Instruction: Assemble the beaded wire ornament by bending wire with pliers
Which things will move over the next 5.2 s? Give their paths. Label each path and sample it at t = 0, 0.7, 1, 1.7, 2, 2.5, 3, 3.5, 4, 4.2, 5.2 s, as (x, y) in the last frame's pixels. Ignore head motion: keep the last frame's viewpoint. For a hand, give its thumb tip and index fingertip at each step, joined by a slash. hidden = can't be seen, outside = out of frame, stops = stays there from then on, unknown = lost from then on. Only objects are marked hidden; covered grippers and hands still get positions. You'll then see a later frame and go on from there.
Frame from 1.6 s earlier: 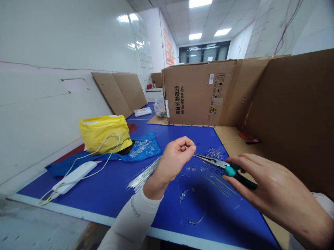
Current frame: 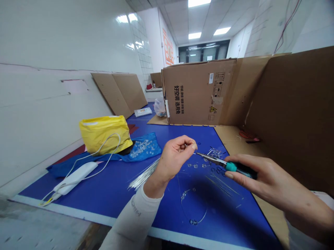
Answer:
green-handled needle-nose pliers: (225, 164) (225, 165) (229, 163) (228, 164) (225, 164) (225, 163) (225, 164) (225, 164) (224, 164) (224, 164) (244, 158)
right hand: (226, 172)/(221, 165) (226, 172)/(220, 171) (228, 172)/(222, 164) (228, 174)/(227, 162) (225, 173)/(224, 160) (225, 172)/(224, 161) (225, 172)/(224, 160) (224, 173)/(224, 161) (224, 173)/(224, 163) (223, 174)/(224, 162) (244, 167)/(235, 153)

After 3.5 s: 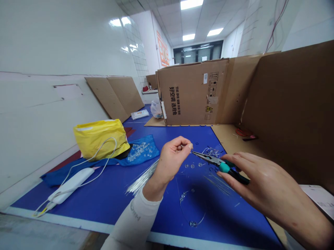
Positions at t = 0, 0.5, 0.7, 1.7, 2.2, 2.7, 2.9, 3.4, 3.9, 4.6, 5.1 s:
green-handled needle-nose pliers: (221, 164) (221, 164) (221, 164) (239, 157) (231, 157) (228, 152) (228, 152) (228, 152) (226, 149) stops
wire ornament with clear beads: (196, 160) (195, 160) (195, 160) (197, 163) (194, 162) (193, 161) (193, 163) (193, 162) (194, 163) (202, 173) (203, 173)
left hand: (193, 144)/(191, 150) (193, 144)/(191, 149) (193, 144)/(190, 149) (191, 143)/(187, 147) (192, 142)/(187, 147) (191, 142)/(190, 146) (192, 142)/(192, 150) (193, 142)/(193, 153) (193, 142)/(193, 153) (203, 150)/(202, 158) (203, 150)/(204, 159)
right hand: (220, 172)/(220, 160) (220, 173)/(221, 162) (219, 173)/(220, 162) (239, 166)/(231, 153) (229, 165)/(225, 154) (226, 158)/(222, 153) (225, 158)/(221, 153) (224, 158)/(222, 154) (222, 155)/(221, 152) (218, 158)/(216, 150) (219, 157)/(217, 151)

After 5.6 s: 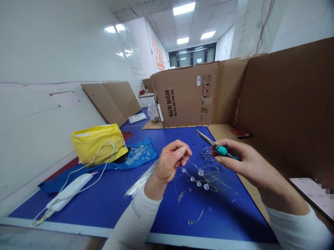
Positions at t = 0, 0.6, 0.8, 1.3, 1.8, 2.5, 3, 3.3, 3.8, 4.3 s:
green-handled needle-nose pliers: (218, 148) (215, 151) (215, 152) (223, 148) (226, 148) (215, 157) (213, 159) stops
wire ornament with clear beads: (196, 176) (190, 179) (190, 179) (190, 169) (190, 163) (186, 162) stops
left hand: (186, 147)/(188, 154) (175, 147)/(176, 156) (176, 146)/(178, 154) (182, 143)/(183, 150) (184, 140)/(183, 146) (184, 143)/(184, 148) stops
right hand: (214, 158)/(211, 151) (213, 160)/(209, 154) (213, 161)/(209, 155) (217, 155)/(216, 149) (223, 157)/(221, 150) (215, 164)/(214, 153) (212, 166)/(212, 155) (212, 166)/(212, 155) (211, 167)/(212, 157) (211, 167)/(210, 158)

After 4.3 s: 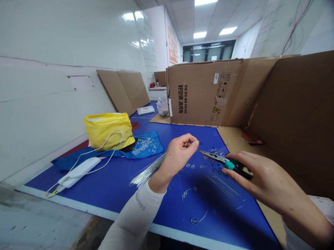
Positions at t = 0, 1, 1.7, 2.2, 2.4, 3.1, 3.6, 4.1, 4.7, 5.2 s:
wire ornament with clear beads: (196, 161) (200, 160) (200, 162) (201, 162) (202, 162) (202, 162) (202, 162) (202, 161) (205, 158) (201, 157)
left hand: (198, 142)/(197, 147) (203, 143)/(199, 145) (203, 144)/(202, 148) (203, 143)/(200, 147) (204, 143)/(200, 147) (204, 143)/(199, 147) (205, 143)/(200, 147) (204, 143)/(200, 147) (205, 145)/(203, 151) (200, 138)/(195, 143)
right hand: (224, 170)/(223, 160) (225, 168)/(222, 160) (227, 169)/(221, 165) (227, 169)/(225, 175) (230, 168)/(227, 173) (228, 170)/(222, 163) (228, 170)/(222, 162) (227, 169)/(222, 167) (227, 170)/(224, 173) (227, 165)/(223, 157)

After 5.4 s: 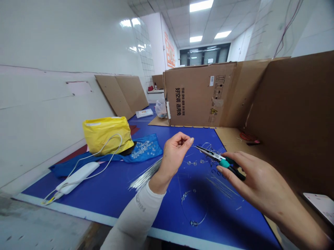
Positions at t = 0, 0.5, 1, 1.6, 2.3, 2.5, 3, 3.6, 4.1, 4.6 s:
green-handled needle-nose pliers: (221, 160) (216, 160) (215, 160) (216, 161) (228, 159) (225, 162) (220, 159) (216, 157) (209, 171) (212, 174)
wire ornament with clear beads: (198, 157) (198, 155) (199, 154) (199, 153) (199, 157) (198, 156) (196, 153) (201, 152) (201, 176) (202, 177)
left hand: (195, 138)/(190, 144) (193, 138)/(190, 145) (194, 139)/(190, 146) (195, 139)/(191, 146) (196, 139)/(192, 143) (194, 136)/(190, 140) (192, 134)/(189, 138) (197, 146)/(197, 146) (196, 173)/(202, 175) (199, 179)/(201, 172)
right hand: (220, 167)/(221, 158) (214, 165)/(219, 157) (213, 166)/(219, 161) (214, 166)/(220, 162) (226, 168)/(226, 158) (224, 169)/(224, 159) (217, 166)/(217, 158) (215, 163)/(211, 165) (202, 176)/(202, 175) (203, 177)/(205, 176)

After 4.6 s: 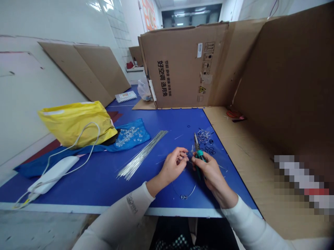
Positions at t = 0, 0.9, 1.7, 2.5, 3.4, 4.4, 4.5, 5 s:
green-handled needle-nose pliers: (199, 153) (199, 153) (192, 163) (193, 161) (193, 160) (195, 158) stops
wire ornament with clear beads: (189, 157) (184, 150) (180, 149) (181, 151) (180, 151) (177, 145) (177, 145) (179, 148)
left hand: (187, 159)/(188, 153) (184, 151)/(185, 150) (174, 144)/(178, 142) (174, 145)/(177, 143) (175, 144)/(176, 145) (176, 148)/(178, 146) (176, 148)/(179, 146) (178, 151)/(181, 149)
right hand: (190, 157)/(193, 156) (191, 156)/(193, 156) (189, 163)/(187, 170) (189, 163)/(192, 172) (189, 162)/(193, 170) (191, 162)/(193, 164) (192, 162)/(193, 162) (195, 161)/(197, 157)

